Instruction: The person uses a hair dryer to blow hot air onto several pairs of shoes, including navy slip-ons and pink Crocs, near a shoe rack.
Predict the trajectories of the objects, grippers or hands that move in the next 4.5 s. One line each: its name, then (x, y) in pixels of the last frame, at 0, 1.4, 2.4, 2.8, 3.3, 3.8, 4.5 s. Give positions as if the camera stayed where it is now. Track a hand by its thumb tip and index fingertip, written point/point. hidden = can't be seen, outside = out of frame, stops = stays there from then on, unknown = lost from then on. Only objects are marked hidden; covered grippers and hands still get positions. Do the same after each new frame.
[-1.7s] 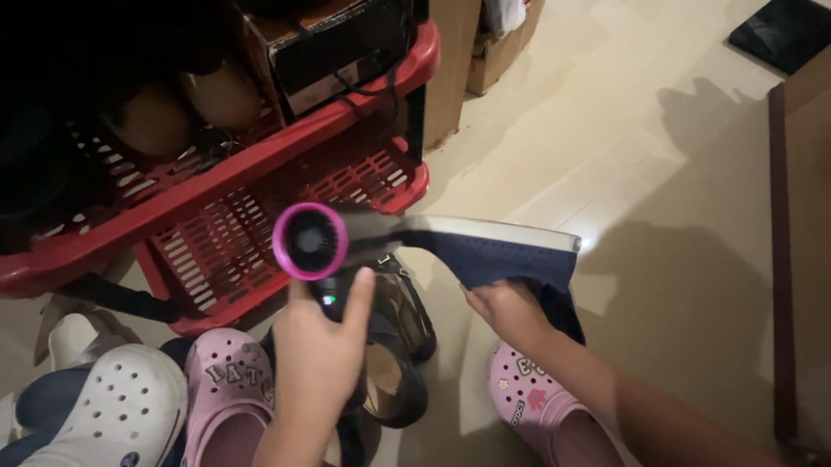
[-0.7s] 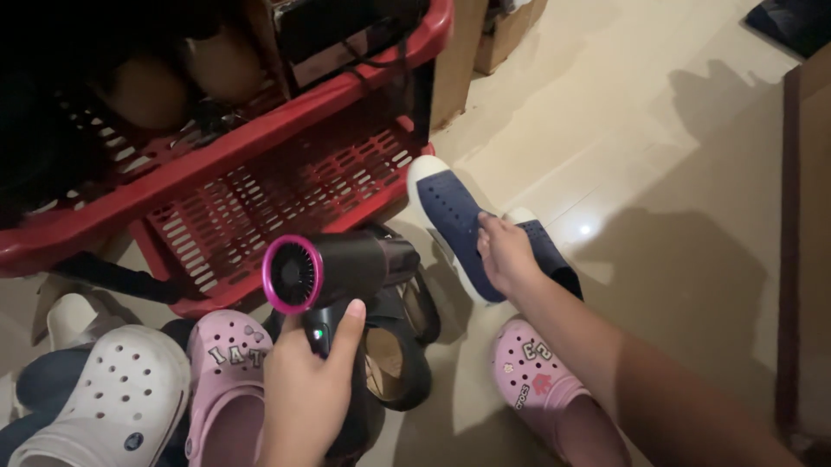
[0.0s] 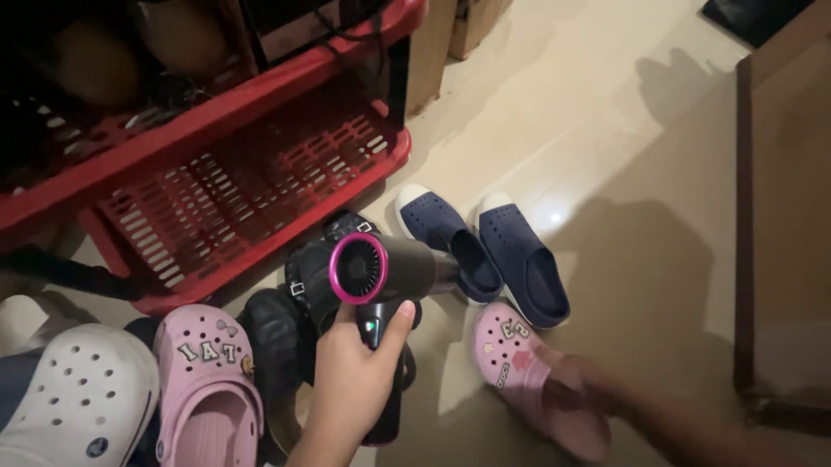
black and magenta hair dryer: (384, 283) (340, 291) (358, 261) (298, 246) (355, 246) (395, 306) (365, 265)
pink Croc with 23 charms: (535, 379) (449, 235) (496, 245) (494, 250) (489, 240) (460, 212) (475, 188)
left hand: (409, 306)/(382, 305) (373, 316)/(310, 274) (399, 296)/(363, 270) (329, 274)/(302, 285) (395, 283)/(366, 277) (425, 350)/(381, 305) (397, 299)/(366, 289)
right hand: (536, 356)/(514, 350) (481, 197)/(425, 204) (446, 282)/(434, 258) (453, 269)/(439, 239) (443, 302)/(430, 287) (513, 181)/(444, 184) (527, 174)/(474, 162)

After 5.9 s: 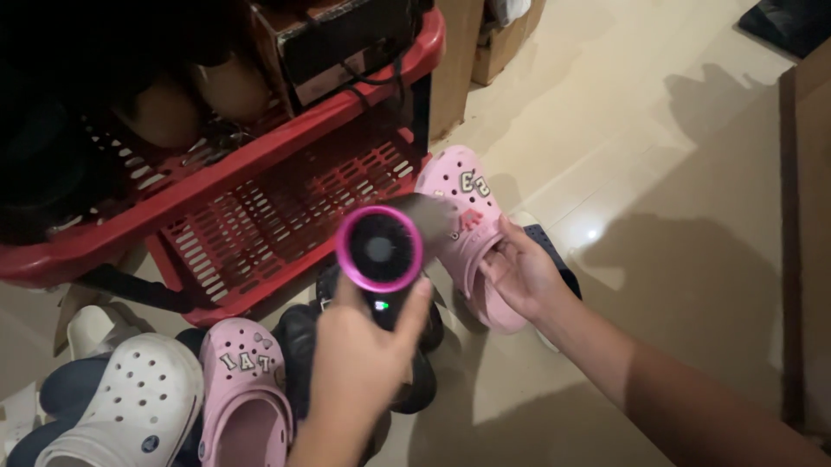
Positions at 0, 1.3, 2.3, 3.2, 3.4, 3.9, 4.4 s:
black and magenta hair dryer: (392, 254) (427, 309) (478, 356) (394, 283) (380, 271) (401, 291) (402, 265)
pink Croc with 23 charms: (473, 236) (497, 236) (457, 262) (429, 273) (428, 273) (448, 245) (444, 239)
left hand: (430, 280)/(381, 264) (450, 351)/(410, 310) (475, 398)/(438, 344) (423, 300)/(378, 303) (411, 291)/(377, 293) (426, 322)/(378, 320) (435, 283)/(391, 277)
right hand: (505, 217)/(484, 210) (548, 206)/(499, 202) (492, 250)/(476, 263) (443, 274)/(450, 258) (440, 262)/(450, 249) (468, 243)/(477, 226) (451, 250)/(462, 247)

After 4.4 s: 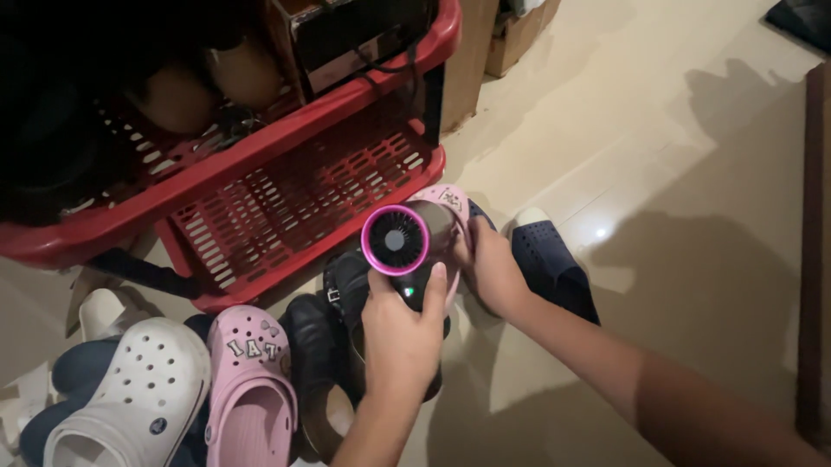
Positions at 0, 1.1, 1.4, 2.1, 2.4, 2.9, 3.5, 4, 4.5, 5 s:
black and magenta hair dryer: (408, 249) (348, 250) (393, 260) (397, 242) (335, 230) (337, 221) (385, 238) (391, 216) (402, 215) (329, 210)
pink Croc with 23 charms: (451, 227) (461, 249) (466, 249) (481, 267) (472, 258) (474, 251) (474, 243) (475, 246) (504, 254) (483, 260)
left hand: (440, 267)/(397, 262) (381, 274)/(342, 270) (424, 297)/(385, 292) (429, 270)/(391, 269) (369, 248)/(333, 255) (370, 239)/(334, 246) (420, 265)/(384, 253) (423, 245)/(383, 242) (432, 237)/(404, 252) (351, 223)/(347, 239)
right hand: (457, 238)/(469, 236) (501, 247)/(488, 230) (501, 252)/(485, 230) (476, 281)/(457, 264) (490, 274)/(478, 261) (503, 260)/(488, 248) (503, 252)/(488, 243) (505, 252)/(490, 242) (494, 285)/(478, 274) (520, 237)/(509, 218)

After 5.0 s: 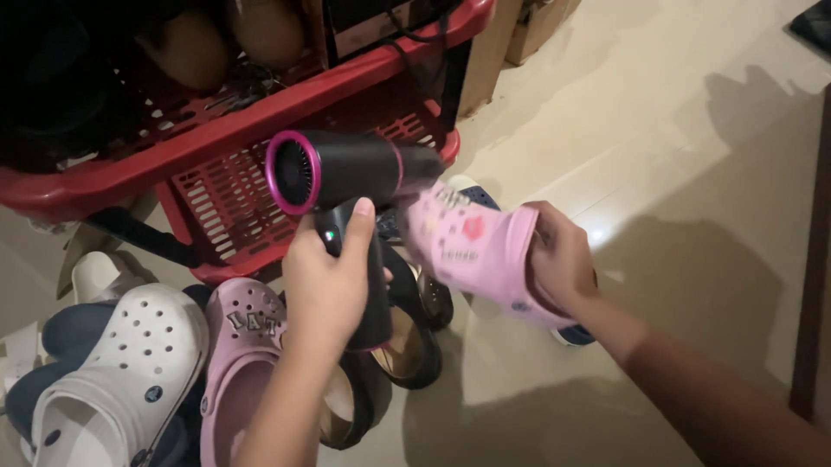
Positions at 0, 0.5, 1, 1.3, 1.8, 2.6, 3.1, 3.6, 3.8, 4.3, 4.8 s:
black and magenta hair dryer: (344, 189) (457, 258) (481, 287) (439, 257) (448, 234) (472, 264) (462, 258) (386, 238) (399, 226) (416, 217) (382, 203)
pink Croc with 23 charms: (491, 253) (534, 222) (532, 212) (515, 212) (501, 194) (490, 200) (481, 205) (492, 214) (487, 222) (491, 233) (479, 251)
left hand: (367, 203)/(360, 221) (485, 300)/(434, 249) (500, 341)/(459, 296) (462, 303)/(418, 277) (474, 263)/(420, 256) (499, 300)/(445, 285) (490, 295)/(433, 273) (419, 269)/(374, 249) (432, 257)/(392, 254) (444, 242)/(418, 251) (420, 231)/(375, 237)
right hand: (530, 232)/(520, 212) (528, 223)/(520, 205) (552, 214)/(549, 201) (543, 212)/(552, 206) (520, 224)/(529, 201) (524, 218)/(530, 198) (513, 228)/(518, 205) (522, 221)/(533, 204) (515, 233)/(521, 212) (517, 242)/(520, 219) (505, 269)/(501, 248)

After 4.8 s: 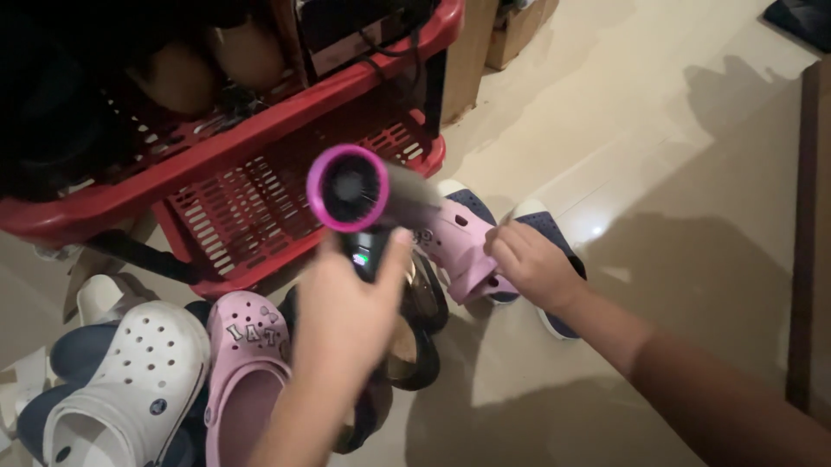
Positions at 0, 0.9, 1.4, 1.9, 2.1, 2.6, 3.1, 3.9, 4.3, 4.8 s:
black and magenta hair dryer: (367, 210) (375, 179) (323, 184) (397, 221) (382, 230) (347, 235) (320, 222) (328, 220) (374, 232) (284, 219)
pink Croc with 23 charms: (470, 252) (476, 249) (470, 238) (482, 242) (480, 238) (480, 228) (478, 237) (487, 228) (498, 221) (445, 234)
left hand: (406, 236)/(363, 244) (410, 209)/(364, 210) (360, 207)/(324, 208) (429, 249)/(396, 247) (410, 256)/(395, 267) (372, 262)/(364, 277) (354, 244)/(327, 244) (360, 242)/(343, 255) (401, 265)/(369, 261) (313, 244)/(288, 247)
right hand: (497, 269)/(491, 248) (492, 280)/(486, 270) (503, 261)/(503, 247) (504, 245)/(517, 228) (506, 236)/(517, 218) (513, 229)/(503, 198) (512, 235)/(497, 204) (524, 219)/(516, 199) (536, 216)/(534, 205) (470, 223)/(470, 204)

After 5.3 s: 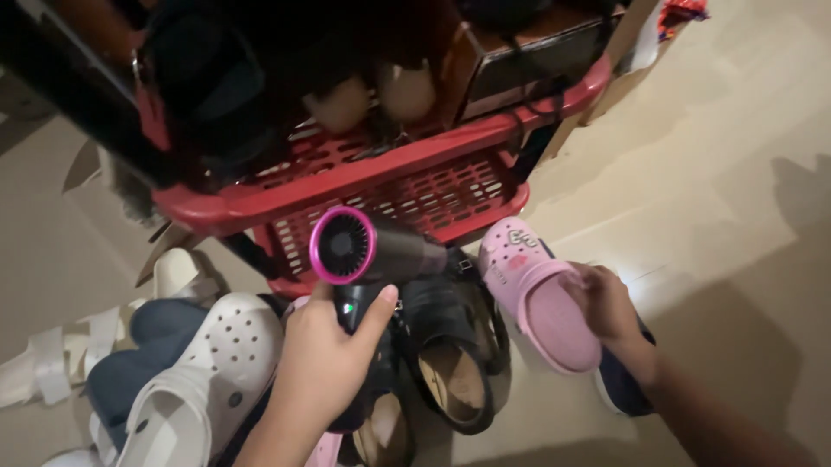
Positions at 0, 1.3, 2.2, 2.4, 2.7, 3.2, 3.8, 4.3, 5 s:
black and magenta hair dryer: (367, 258) (322, 256) (437, 272) (497, 295) (447, 274) (475, 262) (460, 251) (522, 253) (503, 295)
pink Croc with 23 charms: (539, 293) (532, 331) stops
pink Croc with letter charms: (312, 389) (307, 448) (620, 287) (585, 270) (601, 261) (643, 277) (665, 275) (657, 263) (613, 278)
left hand: (392, 292)/(363, 301) (351, 295)/(319, 283) (466, 311)/(430, 288) (528, 342)/(484, 307) (482, 312)/(439, 295) (515, 301)/(464, 273) (497, 286)/(444, 276) (574, 301)/(523, 292) (542, 341)/(494, 297)
right hand: (564, 281)/(567, 264) (348, 354)/(343, 351) (598, 287)/(579, 260) (589, 277)/(597, 251) (573, 271)/(612, 258) (574, 282)/(611, 276) (569, 302)/(593, 309) (569, 315)/(570, 308) (581, 278)/(573, 258)

